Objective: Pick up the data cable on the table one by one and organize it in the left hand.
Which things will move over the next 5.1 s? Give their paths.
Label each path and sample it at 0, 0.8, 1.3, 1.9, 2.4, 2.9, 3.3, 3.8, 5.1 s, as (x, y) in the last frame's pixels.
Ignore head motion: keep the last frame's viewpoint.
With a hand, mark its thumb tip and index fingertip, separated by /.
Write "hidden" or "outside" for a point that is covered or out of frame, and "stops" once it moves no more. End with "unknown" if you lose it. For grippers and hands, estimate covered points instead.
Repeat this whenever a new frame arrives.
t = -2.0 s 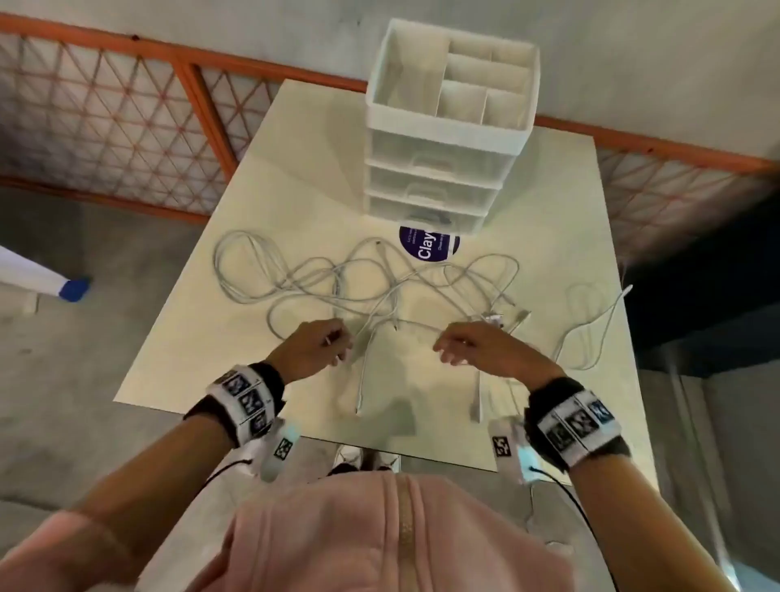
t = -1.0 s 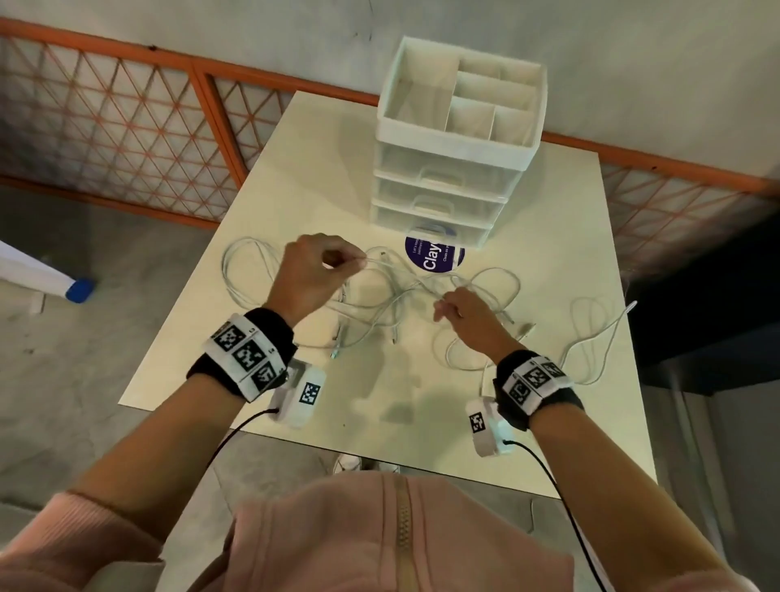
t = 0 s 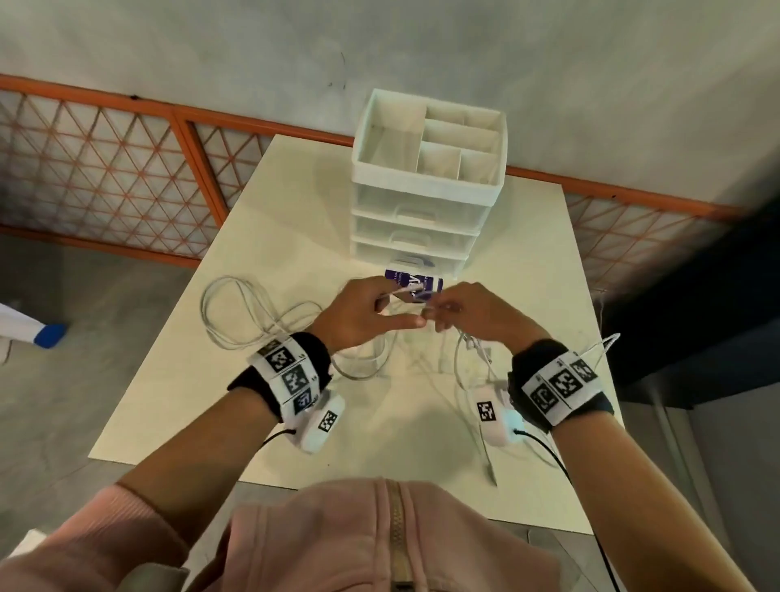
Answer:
bunch of white data cables: (396, 330) (383, 315) (390, 314) (380, 309) (389, 320) (388, 337) (389, 324) (402, 313) (396, 306)
left hand: (420, 316)/(408, 309) (327, 268)/(308, 261) (377, 234)/(371, 259) (316, 235)/(310, 258) (340, 315)/(311, 327) (370, 340)/(359, 351) (370, 308)/(372, 312) (400, 249)/(407, 270) (367, 221)/(367, 236)
right hand: (432, 312)/(425, 318) (465, 249)/(453, 249) (419, 263)/(425, 270) (490, 227)/(481, 241) (500, 280)/(503, 316) (448, 353)/(435, 346) (429, 284)/(426, 280) (405, 231)/(412, 220) (422, 284)/(425, 294)

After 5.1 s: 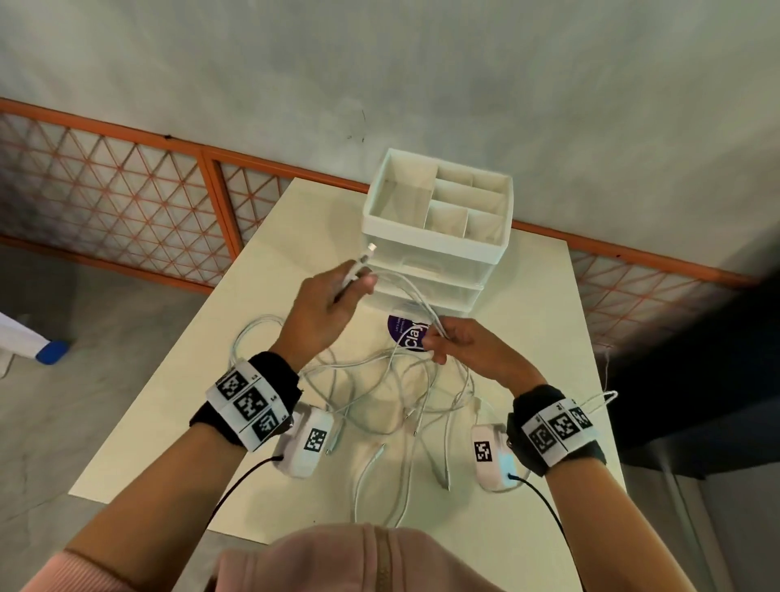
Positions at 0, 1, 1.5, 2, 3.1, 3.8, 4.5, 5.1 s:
bunch of white data cables: (396, 360) (410, 381) (403, 356) (402, 367) (376, 407) (386, 403) (386, 400) (401, 403)
left hand: (373, 277)/(372, 292) (420, 324)/(434, 339) (377, 266)/(383, 280) (357, 295)/(327, 336) (371, 446)/(352, 451) (397, 338)/(389, 367) (389, 350)/(382, 356) (416, 366)/(415, 373)
right hand: (423, 339)/(426, 349) (418, 354)/(416, 362) (468, 356)/(470, 371) (498, 337)/(510, 352) (464, 435)/(458, 422) (410, 309)/(416, 308) (435, 338)/(446, 369) (427, 330)/(430, 346)

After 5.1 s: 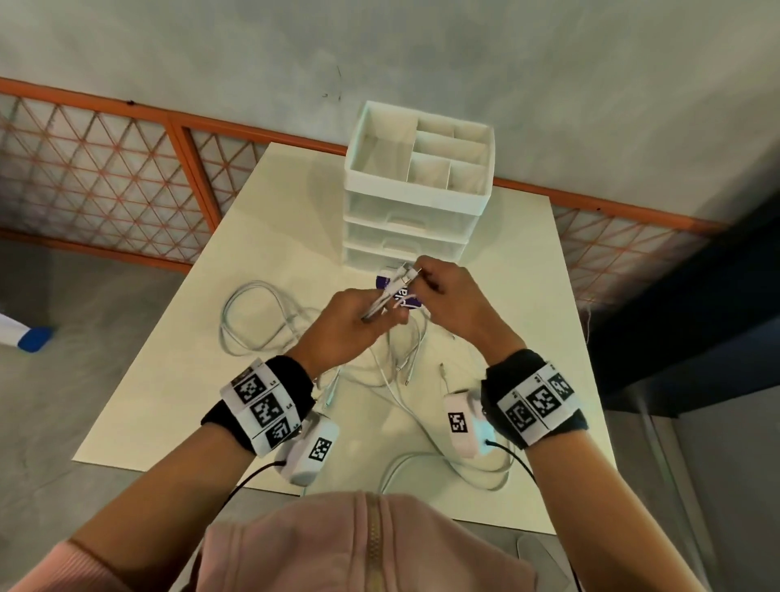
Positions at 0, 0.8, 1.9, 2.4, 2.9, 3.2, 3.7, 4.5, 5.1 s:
bunch of white data cables: (392, 348) (369, 340) (313, 360) (295, 362) (298, 354) (317, 343) (345, 345) (363, 294) (388, 299)
left hand: (406, 312)/(404, 317) (322, 301)/(324, 309) (273, 341)/(273, 364) (248, 358)/(239, 391) (257, 353)/(249, 385) (291, 299)/(268, 324) (335, 259)/(329, 281) (328, 175)/(341, 198) (397, 298)/(377, 297)
right hand: (414, 278)/(418, 292) (503, 304)/(518, 328) (378, 398)/(378, 403) (372, 359)/(359, 363) (357, 343)/(347, 342) (318, 292)/(322, 294) (334, 278)/(339, 276) (347, 307)/(358, 307) (407, 275)/(402, 282)

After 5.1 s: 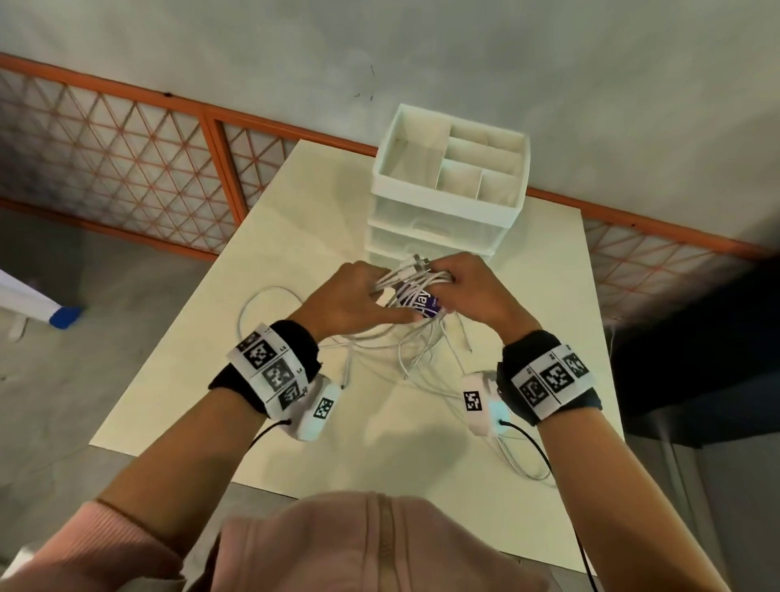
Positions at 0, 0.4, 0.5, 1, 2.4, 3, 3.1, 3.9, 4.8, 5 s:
bunch of white data cables: (408, 311) (427, 257) (419, 255) (412, 259) (377, 390) (350, 367) (354, 370) (338, 360) (343, 352) (342, 351)
left hand: (417, 311)/(397, 310) (361, 184)/(362, 206) (333, 183)/(335, 206) (410, 268)/(391, 213) (364, 401)/(357, 388) (354, 328)/(325, 334) (360, 323)/(326, 326) (318, 254)/(321, 284) (338, 280)/(332, 300) (305, 272)/(300, 297)
right hand: (429, 287)/(424, 295) (426, 304)/(450, 325) (440, 309)/(465, 331) (459, 236)/(469, 271) (451, 346)/(458, 347) (464, 331)/(469, 325) (456, 313)/(458, 311) (346, 277)/(337, 328) (361, 244)/(360, 282) (431, 241)/(452, 290)

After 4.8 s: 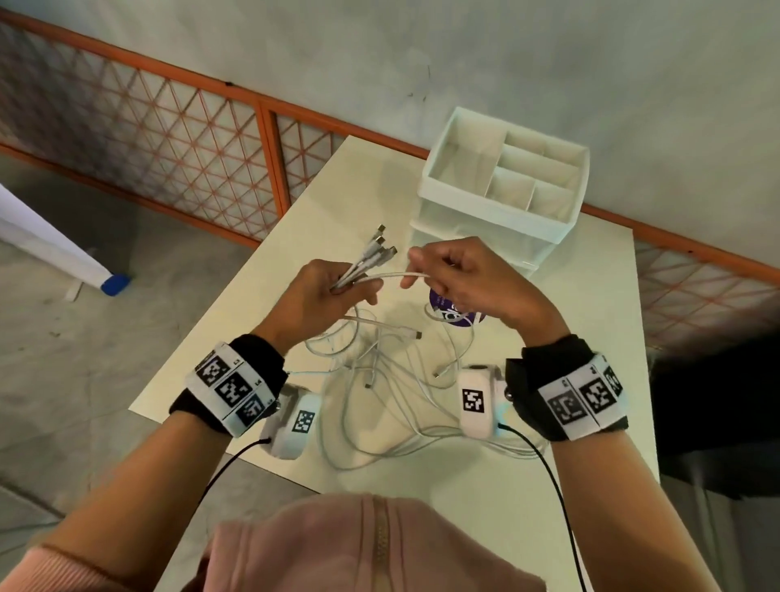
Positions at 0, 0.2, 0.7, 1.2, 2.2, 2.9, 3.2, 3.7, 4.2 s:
bunch of white data cables: (378, 354) (376, 352) (377, 369) (371, 367) (396, 364) (403, 368) (405, 370) (410, 372) (412, 368)
left hand: (380, 281)/(372, 300) (348, 270)/(341, 295) (352, 331)/(341, 314) (356, 312)/(335, 316) (428, 272)/(433, 296) (444, 272)/(452, 299) (450, 276)/(443, 301) (462, 285)/(438, 297) (459, 269)/(459, 290)
right hand: (410, 248)/(403, 286) (477, 251)/(494, 304) (499, 390)/(527, 402) (466, 358)/(488, 340) (421, 281)/(439, 277) (451, 259)/(450, 252) (454, 244)/(450, 228) (468, 238)/(472, 244) (477, 232)/(478, 240)

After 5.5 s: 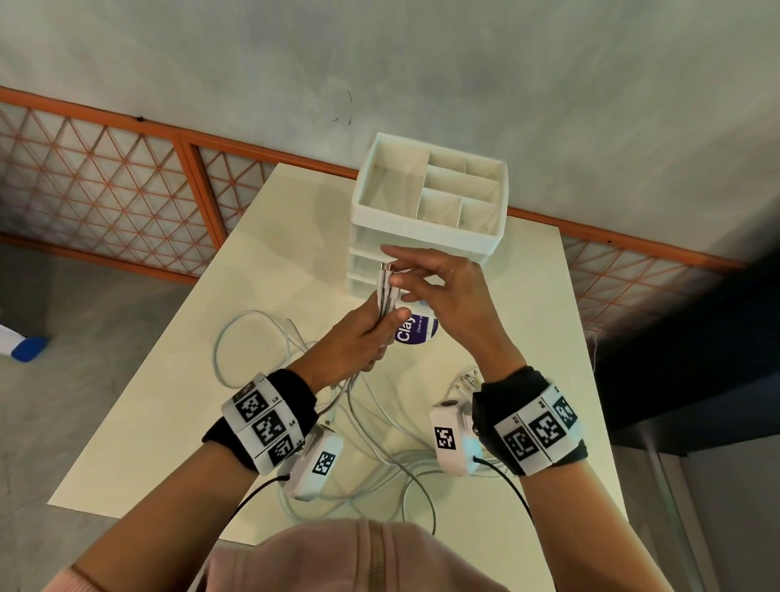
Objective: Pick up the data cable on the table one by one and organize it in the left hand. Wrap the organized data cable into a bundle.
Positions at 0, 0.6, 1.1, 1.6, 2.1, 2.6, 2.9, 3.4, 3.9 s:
bunch of white data cables: (360, 397) (350, 371) (359, 341) (380, 316) (421, 266) (411, 265) (418, 293) (430, 302) (423, 237)
left hand: (405, 306)/(409, 313) (368, 248)/(363, 304) (335, 229)/(337, 288) (326, 225)/(312, 283) (372, 259)/(357, 280) (318, 265)/(305, 293) (338, 333)/(317, 329) (401, 295)/(413, 286) (358, 234)/(353, 255)
right hand: (396, 274)/(386, 251) (334, 385)/(321, 354) (346, 347)/(358, 356) (414, 324)/(434, 328) (416, 308)/(441, 314) (472, 297)/(491, 308) (474, 278)/(494, 311) (429, 278)/(433, 323) (504, 294)/(519, 311)

